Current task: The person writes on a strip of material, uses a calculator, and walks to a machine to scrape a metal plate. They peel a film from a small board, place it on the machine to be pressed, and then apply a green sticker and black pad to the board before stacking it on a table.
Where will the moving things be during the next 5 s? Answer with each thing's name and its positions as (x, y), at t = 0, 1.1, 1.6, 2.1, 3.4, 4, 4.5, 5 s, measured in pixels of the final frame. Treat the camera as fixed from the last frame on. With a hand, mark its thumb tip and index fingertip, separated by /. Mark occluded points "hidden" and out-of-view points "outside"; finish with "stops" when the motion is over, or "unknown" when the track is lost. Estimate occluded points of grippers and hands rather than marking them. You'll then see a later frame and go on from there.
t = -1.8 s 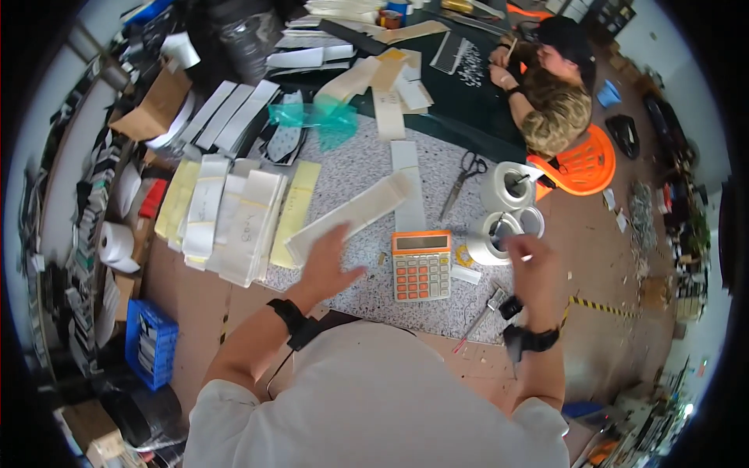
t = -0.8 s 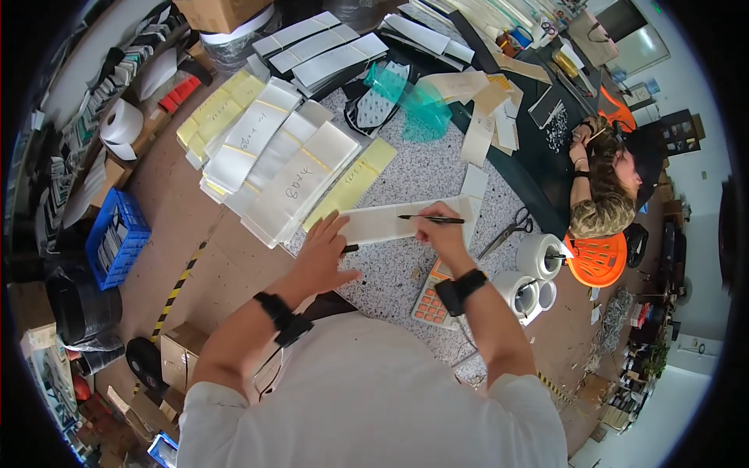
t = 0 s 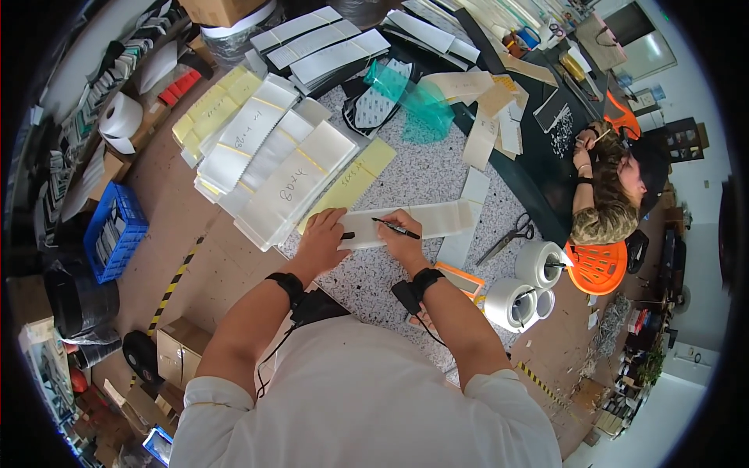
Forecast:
long bundle of label strips, white on one side and tan on the other: (400, 225) (400, 224) (400, 224) (400, 224) (450, 196) (434, 182) stops
black marker pen: (397, 228) (401, 228) (405, 225) (409, 228) (486, 353) (477, 344) (469, 329) (464, 337)
black marker cap: (348, 235) hidden (346, 238) (347, 239) (414, 198) (428, 258) (431, 281) (433, 313)
right hand: (377, 225)/(382, 223) (383, 225)/(388, 221) (388, 221)/(393, 219) (391, 224)/(396, 222) (474, 338)/(480, 340) (466, 327)/(472, 327) (453, 307)/(459, 307) (464, 319)/(443, 311)

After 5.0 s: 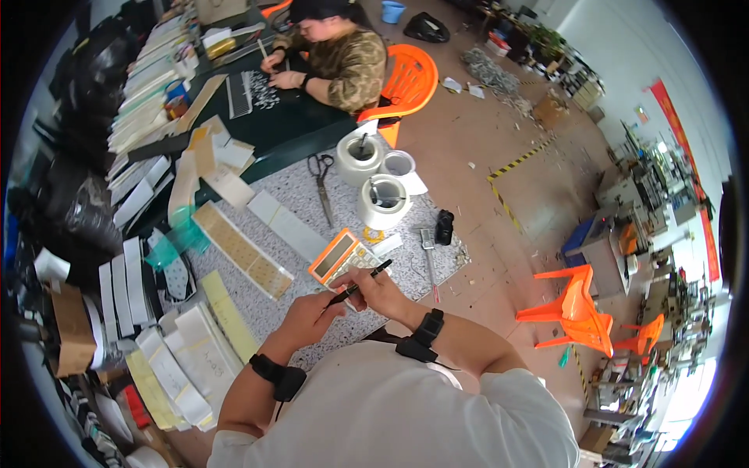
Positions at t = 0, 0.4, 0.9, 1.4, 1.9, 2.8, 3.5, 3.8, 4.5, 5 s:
black marker pen: (365, 280) (365, 272) (398, 185) (398, 185) hidden hidden hidden hidden hidden hidden
black marker cap: (339, 297) (336, 286) (381, 193) (381, 193) hidden hidden hidden hidden hidden hidden
left hand: (338, 309)/(342, 299) (338, 292)/(338, 270) (289, 282)/(280, 255) (275, 297)/(268, 270) (441, 322)/(439, 316) (495, 210)/(489, 210) (527, 170)/(525, 170) (527, 142)/(526, 142) (564, 125)/(563, 125) (580, 140)/(579, 140)
right hand: (348, 274)/(337, 289) (355, 259)/(340, 274) (407, 200)/(410, 197) (425, 304)/(429, 308) (452, 330)/(452, 331) (535, 319)/(532, 330) (588, 212)/(586, 216) (589, 202)/(587, 207) (594, 189)/(592, 194) (595, 198)/(592, 202)

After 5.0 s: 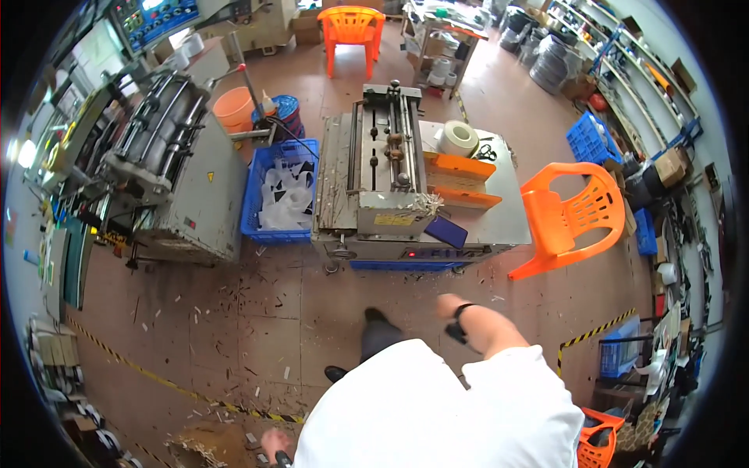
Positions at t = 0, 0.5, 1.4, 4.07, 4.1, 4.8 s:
large black-handled scissors: (485, 150) (485, 150) (502, 204) (141, 390) (133, 386) (70, 246)
left hand: (268, 423)/(271, 425) (310, 366)/(308, 368) (331, 359)/(330, 362) (148, 382)/(153, 378) (140, 382)/(144, 377) (158, 397)/(163, 400)
right hand: (430, 314)/(437, 310) (501, 190)/(505, 191) (511, 225)/(517, 226) (180, 390)/(191, 394) (170, 388)/(180, 393) (102, 259)/(105, 269)

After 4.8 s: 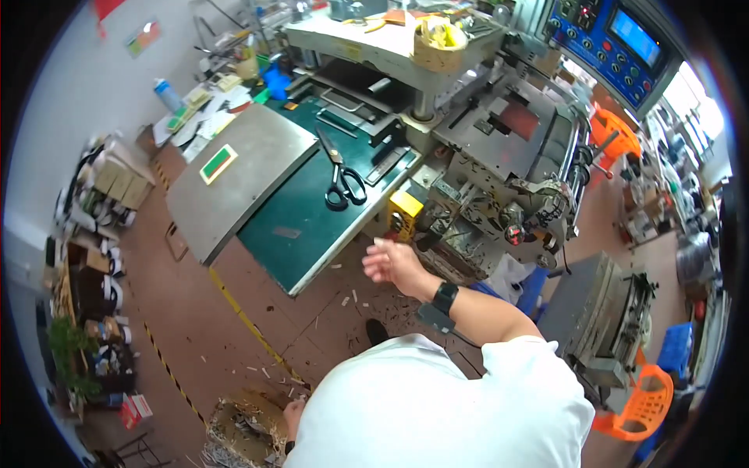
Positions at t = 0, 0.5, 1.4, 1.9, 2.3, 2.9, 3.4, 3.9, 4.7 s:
wide metal scraper with dark handle: hidden (415, 257) (223, 228) (196, 228) (207, 233) (196, 215) (180, 186) (260, 225) (219, 205)
small cream die board with green and orange foam face: (218, 164) (218, 164) (218, 164) (218, 164) (218, 164) (218, 164) (221, 163) (173, 137) (148, 176)
left hand: (303, 397)/(306, 400) (245, 346)/(248, 350) (165, 172)/(168, 175) (212, 235)/(222, 224) (219, 231)/(229, 226) (215, 204)/(241, 163) (221, 189)/(250, 142) (171, 158)/(204, 123) (157, 208)/(167, 157)
right hand: (382, 236)/(371, 246) (424, 252)/(418, 256) (235, 271)/(244, 253) (197, 257)/(218, 246) (148, 267)/(187, 247) (202, 253)/(202, 237) (193, 217)/(191, 202) (273, 260)/(275, 251) (173, 199)/(176, 201)

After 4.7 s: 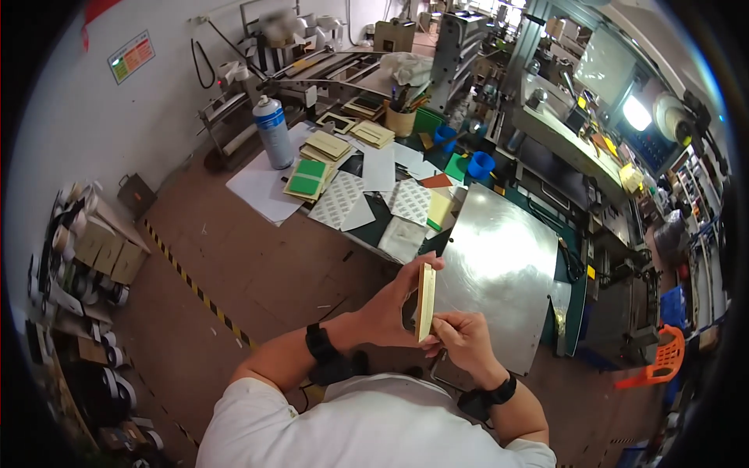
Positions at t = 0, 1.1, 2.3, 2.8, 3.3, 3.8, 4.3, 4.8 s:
small cream die board with green and orange foam face: (425, 302) (385, 292) (393, 300) (392, 290) (401, 299) (400, 285) (410, 303) (414, 303)
left hand: (434, 344)/(435, 261) (405, 335)/(385, 254) (409, 340)/(394, 262) (402, 337)/(389, 253) (414, 341)/(397, 259) (403, 321)/(397, 251) (414, 350)/(412, 262) (416, 352)/(417, 270)
right hand: (434, 321)/(422, 321) (409, 313)/(402, 324) (411, 311)/(406, 311) (412, 300)/(405, 308) (413, 304)/(410, 304) (421, 311)/(416, 301) (416, 318)/(406, 327) (430, 316)/(427, 317)

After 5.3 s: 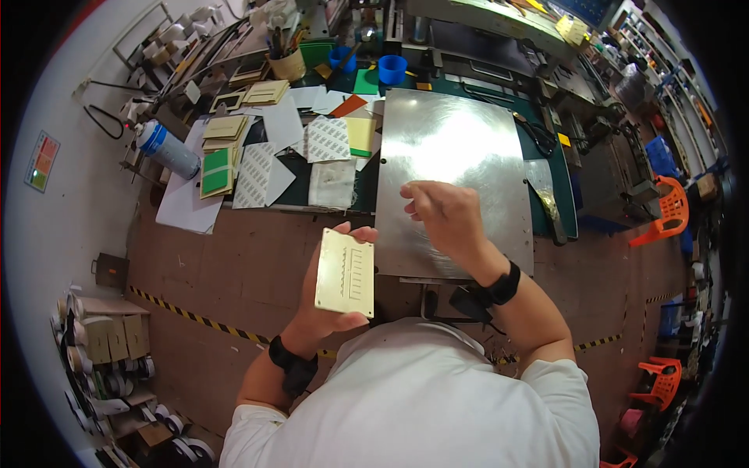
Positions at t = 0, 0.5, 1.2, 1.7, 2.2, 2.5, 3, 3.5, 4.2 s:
small cream die board with green and orange foam face: (345, 274) (359, 285) (365, 275) (366, 272) (363, 263) (336, 257) (339, 258) (346, 266) (323, 259)
left hand: (371, 318)/(355, 225) (339, 300)/(381, 256) (329, 252)/(401, 254) (342, 252)/(393, 260) (344, 250)/(387, 252) (305, 245)/(366, 239) (310, 252)/(358, 243) (331, 262)/(371, 261) (274, 251)/(357, 233)
right hand: (409, 203)/(405, 199) (367, 265)/(362, 256) (366, 243)/(358, 236) (366, 241)/(358, 236) (359, 234)/(356, 225) (375, 205)/(370, 202) (344, 245)/(337, 230) (350, 241)/(345, 235) (388, 188)/(374, 190)

